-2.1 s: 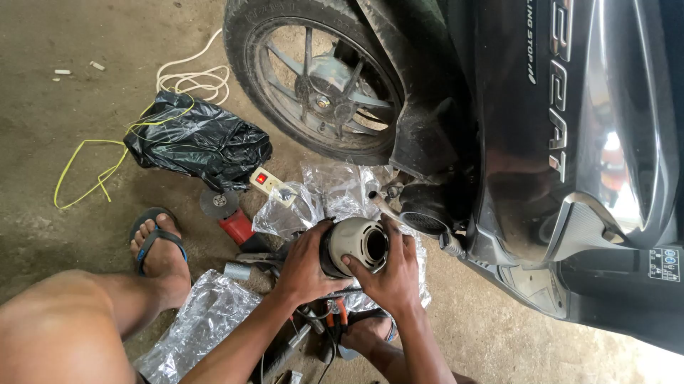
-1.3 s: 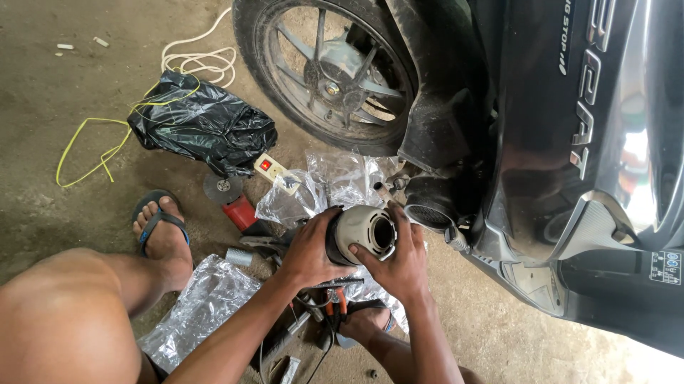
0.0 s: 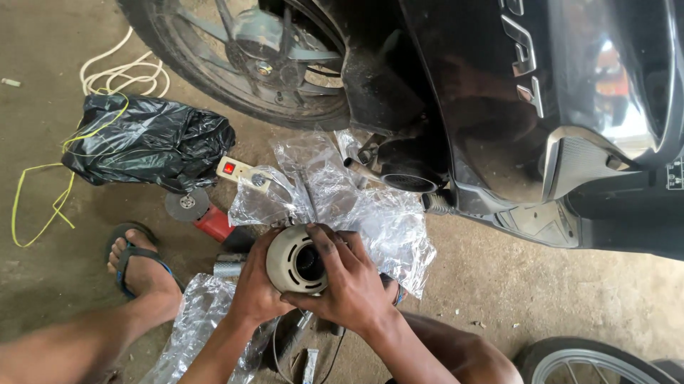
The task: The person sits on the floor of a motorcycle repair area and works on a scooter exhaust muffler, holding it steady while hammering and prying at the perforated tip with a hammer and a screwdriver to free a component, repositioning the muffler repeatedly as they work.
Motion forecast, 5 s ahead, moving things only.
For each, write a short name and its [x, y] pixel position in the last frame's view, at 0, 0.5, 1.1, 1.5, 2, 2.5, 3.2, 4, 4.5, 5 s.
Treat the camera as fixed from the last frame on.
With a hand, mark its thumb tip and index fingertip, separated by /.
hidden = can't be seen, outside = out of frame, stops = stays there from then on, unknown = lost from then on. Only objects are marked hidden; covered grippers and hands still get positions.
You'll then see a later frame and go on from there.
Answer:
beige slotted muffler end cap: [298, 260] [302, 257] [299, 258] [295, 252] [298, 248] [297, 245] [307, 243] [305, 243] [311, 245] [318, 249]
black muffler canister: [270, 262] [282, 239] [279, 238] [275, 241] hidden hidden [282, 245] [284, 237] [277, 244] [286, 239]
left hand: [306, 290]/[280, 233] [303, 287]/[284, 232] [304, 287]/[281, 230] [313, 292]/[279, 229] [305, 277]/[284, 228] [306, 275]/[288, 225] [313, 276]/[294, 213] [319, 282]/[294, 213] [320, 284]/[295, 217] [308, 277]/[276, 208]
right hand: [288, 298]/[313, 225] [295, 299]/[310, 224] [298, 298]/[322, 223] [283, 299]/[306, 215] [285, 279]/[298, 208] [283, 274]/[300, 205] [299, 269]/[315, 204] [299, 276]/[308, 204] [308, 274]/[322, 206] [317, 279]/[323, 213]

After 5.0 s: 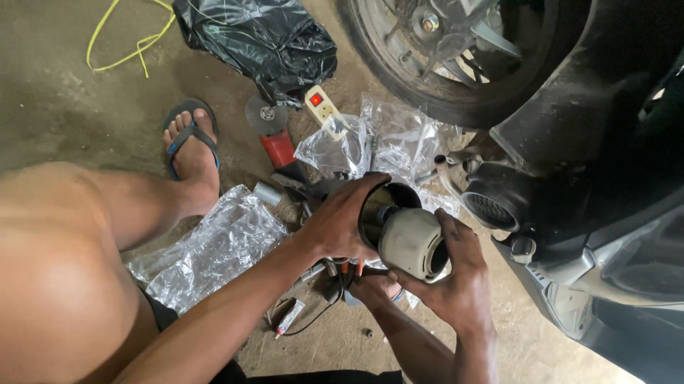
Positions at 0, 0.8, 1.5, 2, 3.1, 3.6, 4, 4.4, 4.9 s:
beige slotted muffler end cap: [414, 244] [410, 230] [407, 231] [402, 226] [403, 238] stops
black muffler canister: [374, 211] [365, 213] [362, 217] [364, 215] [363, 222] [360, 226] [360, 226] [354, 216] [356, 213]
left hand: [373, 259]/[384, 177] [382, 266]/[389, 188] [381, 271]/[388, 186] [386, 265]/[389, 183] [374, 263]/[367, 195] [364, 270]/[368, 196] [370, 265]/[367, 200] [362, 260]/[365, 191] [372, 260]/[371, 195]
right hand: [394, 271]/[440, 214] [386, 262]/[438, 202] [382, 258]/[435, 202] [396, 257]/[428, 194] [387, 257]/[447, 210] [388, 283]/[438, 216] [387, 281]/[444, 219] [374, 277]/[438, 216] [373, 281]/[444, 226]

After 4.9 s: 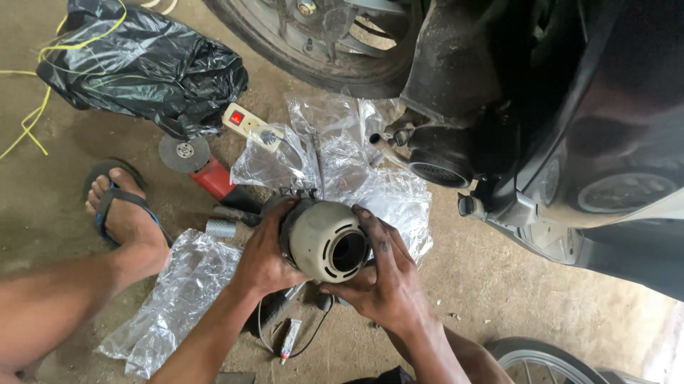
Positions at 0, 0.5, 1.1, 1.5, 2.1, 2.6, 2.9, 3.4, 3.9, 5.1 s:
beige slotted muffler end cap: [329, 242] [328, 243] [326, 239] [331, 240] [335, 233] [335, 232] [338, 231] [341, 230] [374, 229] [375, 221]
black muffler canister: [290, 226] [290, 228] [291, 221] [293, 225] [303, 226] [304, 225] [310, 226] [314, 223] [315, 205] [306, 226]
left hand: [324, 265]/[295, 205] [329, 272]/[297, 208] [318, 264]/[300, 202] [323, 259]/[305, 205] [334, 267]/[311, 197] [322, 266]/[317, 198] [324, 269]/[319, 191] [326, 265]/[322, 192] [325, 241]/[291, 173] [315, 232]/[337, 195]
right hand: [322, 290]/[365, 216] [319, 292]/[363, 218] [304, 272]/[342, 206] [307, 271]/[338, 210] [312, 266]/[347, 199] [315, 261]/[350, 195] [319, 256]/[352, 196] [320, 250]/[356, 194] [352, 262]/[402, 190] [411, 213]/[378, 210]

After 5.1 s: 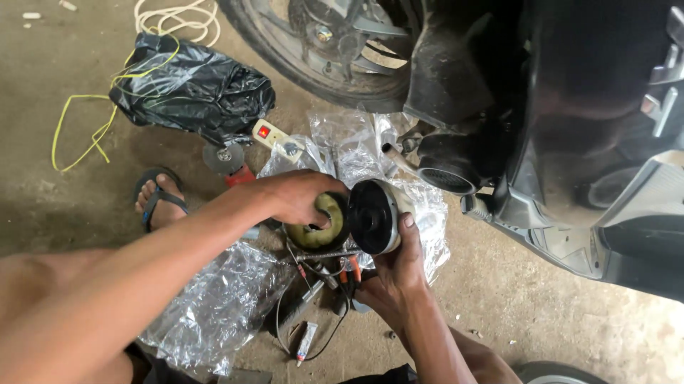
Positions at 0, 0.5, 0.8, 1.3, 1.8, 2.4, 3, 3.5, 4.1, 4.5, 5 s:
beige slotted muffler end cap: [379, 217] [394, 219] [359, 295] [328, 297] [319, 300] [316, 307] [323, 291] [330, 292] [373, 255] [344, 244] [338, 235]
black muffler canister: [318, 223] [327, 226] [325, 218] [329, 228] [328, 237] [327, 242] [325, 232] [332, 227] [327, 229] [314, 224] [310, 215]
left hand: [326, 227]/[348, 196] [333, 216]/[342, 191] [323, 208]/[324, 172] [328, 201]/[348, 195] [323, 209]/[336, 206] [329, 214]/[329, 219] [323, 227]/[343, 202] [313, 268]/[332, 191] [287, 253]/[338, 192] [291, 257]/[336, 198] [279, 248]/[335, 189]
right hand: [411, 208]/[384, 208] [432, 201]/[397, 198] [353, 341]/[353, 226] [317, 331]/[323, 230] [307, 329]/[330, 238] [308, 334]/[336, 245] [314, 317]/[335, 234] [319, 320]/[339, 229] [362, 299]/[395, 212] [340, 285]/[354, 216] [316, 268]/[338, 204]

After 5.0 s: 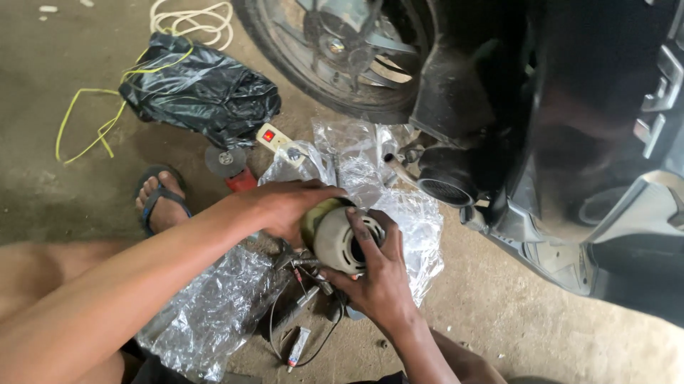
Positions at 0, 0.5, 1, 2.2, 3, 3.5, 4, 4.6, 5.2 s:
beige slotted muffler end cap: [347, 240] [341, 241] [343, 238] [334, 235] [333, 233] [339, 231] stops
black muffler canister: [320, 221] [300, 226] [303, 226] [300, 234] [300, 230] [301, 230] [304, 225] [319, 229] [318, 229]
left hand: [288, 251]/[344, 196] [286, 257]/[339, 201] [306, 260]/[348, 204] [297, 261]/[345, 201] [299, 261]/[344, 200] [305, 260]/[346, 201] [306, 258]/[344, 199] [335, 268]/[349, 194] [332, 262]/[344, 193]
right hand: [324, 272]/[349, 210] [328, 281]/[365, 216] [332, 275]/[360, 216] [327, 269]/[358, 211] [322, 268]/[356, 213] [329, 265]/[356, 204] [331, 272]/[367, 199] [330, 255]/[364, 199] [328, 253]/[351, 196]

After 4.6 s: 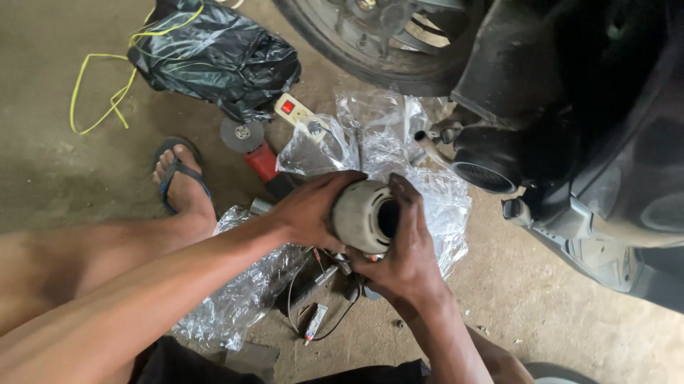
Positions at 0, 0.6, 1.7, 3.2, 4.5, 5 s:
beige slotted muffler end cap: [367, 217] [361, 214] [381, 196] [363, 199] [360, 202] [362, 191]
black muffler canister: [333, 212] [332, 212] [347, 196] [322, 191] [326, 201] [326, 193]
left hand: [350, 255]/[367, 175] [348, 249]/[362, 174] [377, 233]/[387, 149] [335, 242]/[346, 155] [336, 237]/[349, 162] [339, 232]/[356, 156]
right hand: [347, 242]/[386, 183] [343, 239]/[371, 179] [370, 233]/[388, 151] [363, 246]/[392, 160] [345, 239]/[387, 160] [348, 230]/[399, 152]

